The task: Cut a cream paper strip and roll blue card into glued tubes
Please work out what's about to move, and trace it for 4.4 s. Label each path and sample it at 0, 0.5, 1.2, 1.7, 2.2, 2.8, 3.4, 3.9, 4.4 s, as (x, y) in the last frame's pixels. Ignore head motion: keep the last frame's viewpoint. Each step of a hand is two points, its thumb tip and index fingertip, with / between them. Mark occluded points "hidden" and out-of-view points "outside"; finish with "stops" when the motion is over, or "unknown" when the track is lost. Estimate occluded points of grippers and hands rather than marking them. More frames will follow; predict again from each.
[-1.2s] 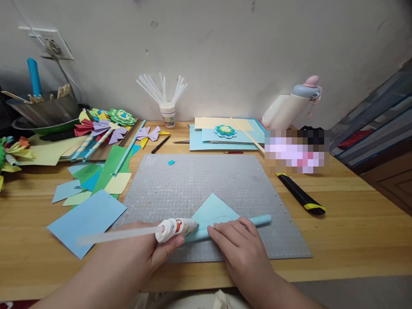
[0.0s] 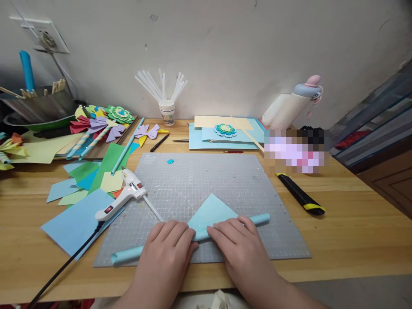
white hot glue gun: (127, 191) (127, 191) (127, 191) (127, 191) (127, 191) (127, 191) (131, 190) (180, 225) (179, 206)
light blue rolled card tube: (198, 234) (198, 239) (199, 233) (202, 240) (203, 230) (203, 242) (194, 245) (194, 245) (197, 243)
left hand: (193, 239)/(197, 240) (190, 242)/(197, 242) (190, 240)/(194, 239) (195, 245)/(201, 243) (196, 234)/(203, 229) (198, 250)/(203, 247) (131, 197)/(120, 194) (162, 212)/(166, 223) (178, 212)/(177, 235)
right hand: (221, 236)/(207, 234) (230, 245)/(213, 238) (226, 231)/(212, 230) (226, 232)/(211, 234) (223, 224)/(214, 227) (225, 245)/(213, 241) (226, 240)/(210, 241) (226, 243)/(211, 240) (226, 244)/(210, 239)

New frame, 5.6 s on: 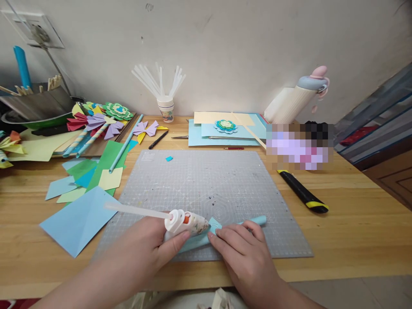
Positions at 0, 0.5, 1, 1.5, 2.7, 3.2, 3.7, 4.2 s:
white hot glue gun: (184, 224) (158, 205) (134, 188) (114, 183) stops
light blue rolled card tube: (194, 242) (199, 241) (192, 243) (190, 244) (197, 244) (194, 239) (198, 229) (196, 224)
right hand: (224, 243)/(208, 238) (223, 245)/(208, 238) (226, 243)/(209, 238) (225, 244)/(208, 239) (227, 235)/(217, 241) (224, 232)/(214, 234) (222, 224)/(210, 222) (223, 218)/(209, 217)

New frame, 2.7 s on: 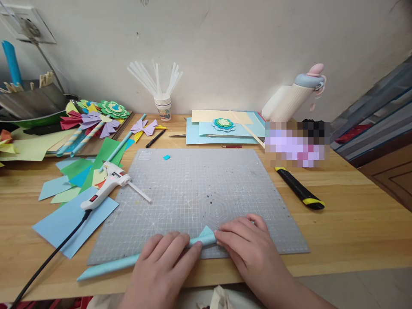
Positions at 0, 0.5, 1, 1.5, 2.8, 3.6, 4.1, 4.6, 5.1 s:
light blue rolled card tube: (194, 243) (192, 238) (196, 228) (193, 222) (193, 214) (191, 209) stops
left hand: (183, 254)/(200, 245) (185, 248)/(201, 237) (190, 231)/(196, 226) (184, 227)/(202, 220) (186, 219)/(197, 206) (184, 215)/(194, 204) stops
right hand: (224, 233)/(214, 239) (222, 230)/(212, 232) (219, 222)/(208, 221) (221, 216)/(207, 216) (219, 208)/(210, 210) (217, 228)/(207, 218) (221, 228)/(214, 227) (227, 272)/(209, 246) (218, 256)/(207, 256)

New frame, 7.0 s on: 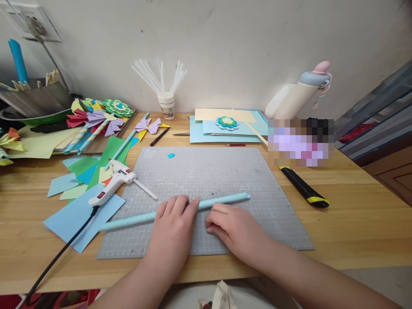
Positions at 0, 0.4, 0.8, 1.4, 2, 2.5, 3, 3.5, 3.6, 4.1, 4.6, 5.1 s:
light blue rolled card tube: (198, 206) (198, 205) (198, 205) (196, 212) (159, 213) (189, 196) (190, 197) (172, 188) (160, 188) (132, 184) (205, 179) (250, 187)
left hand: (189, 212)/(198, 201) (189, 213)/(198, 201) (190, 212)/(198, 201) (192, 219)/(206, 211) (188, 233)/(207, 224) (204, 206)/(205, 209) (202, 204)/(206, 205) (177, 192)/(182, 192) (163, 188)/(169, 189) (150, 192)/(153, 190) (224, 204)/(218, 218) (196, 223)/(201, 222)
right hand: (210, 225)/(211, 231) (210, 224)/(210, 228) (218, 217)/(216, 223) (239, 216)/(238, 213) (221, 220)/(214, 217) (210, 214)/(209, 230) (222, 213)/(219, 216) (234, 189)/(232, 207) (228, 200)/(220, 204) (229, 258)/(209, 247) (219, 208)/(211, 209) (255, 195)/(244, 194)

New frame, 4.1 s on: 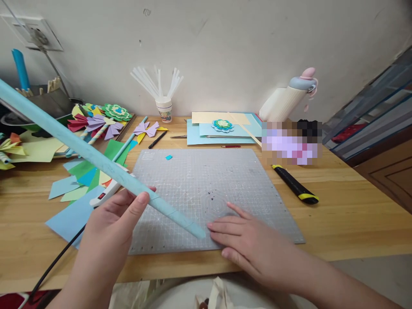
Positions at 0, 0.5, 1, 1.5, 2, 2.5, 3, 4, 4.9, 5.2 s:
light blue rolled card tube: (132, 184) (200, 178) (243, 185) stops
left hand: (149, 190)/(151, 189) (217, 200)/(213, 213) (194, 220)/(198, 220) (195, 218)/(194, 227) (195, 218)/(197, 223) (191, 216)/(193, 224) (196, 221)/(193, 222) (193, 218)/(197, 221) (191, 217)/(193, 227) (193, 218)/(197, 224)
right hand: (223, 251)/(205, 242) (213, 204)/(206, 206) (247, 193)/(238, 192) (251, 195)/(241, 196) (249, 195)/(240, 195) stops

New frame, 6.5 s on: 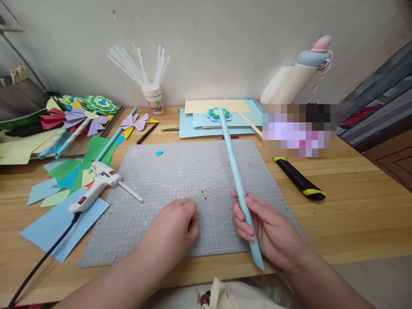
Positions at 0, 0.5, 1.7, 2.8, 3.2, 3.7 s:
left hand: (188, 223)/(192, 227) (196, 224)/(202, 228) (186, 224)/(193, 236) (198, 218)/(199, 228) (200, 223)/(203, 230) (182, 202)/(183, 207)

